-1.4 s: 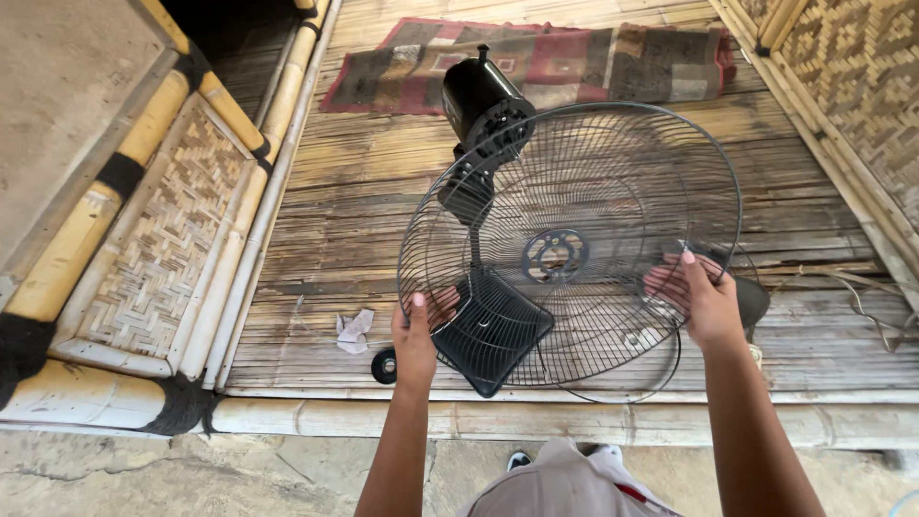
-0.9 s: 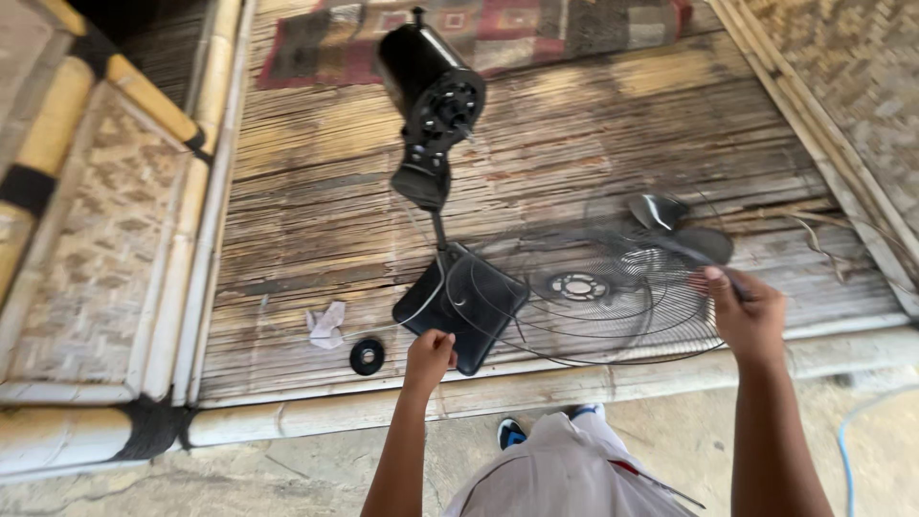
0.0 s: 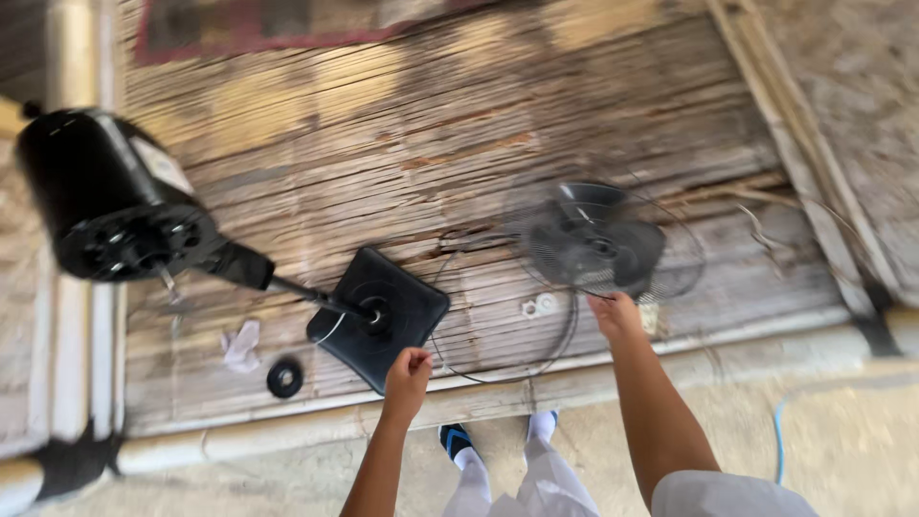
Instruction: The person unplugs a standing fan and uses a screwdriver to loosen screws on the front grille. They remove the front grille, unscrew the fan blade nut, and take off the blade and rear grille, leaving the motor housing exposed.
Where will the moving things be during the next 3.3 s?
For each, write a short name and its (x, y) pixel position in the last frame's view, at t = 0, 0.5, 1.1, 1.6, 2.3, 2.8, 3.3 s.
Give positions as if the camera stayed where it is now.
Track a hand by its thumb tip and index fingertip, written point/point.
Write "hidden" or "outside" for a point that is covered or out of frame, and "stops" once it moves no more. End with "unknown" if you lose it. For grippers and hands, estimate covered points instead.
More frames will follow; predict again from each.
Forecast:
black standing fan body with motor housing: (194, 247) (194, 247) (242, 271) (255, 238) (218, 299) (150, 350) (166, 344)
left hand: (430, 359)/(430, 357) (371, 370)/(369, 368) (287, 312)/(233, 309) (280, 268)/(226, 254) (242, 326)/(231, 287) (232, 340)/(214, 292) (247, 331)/(223, 286)
right hand: (610, 281)/(598, 277) (572, 278)/(567, 280) (475, 276)/(466, 278) (328, 313)/(325, 311) (106, 365)/(106, 329) (80, 393)/(49, 331) (107, 398)/(63, 332)

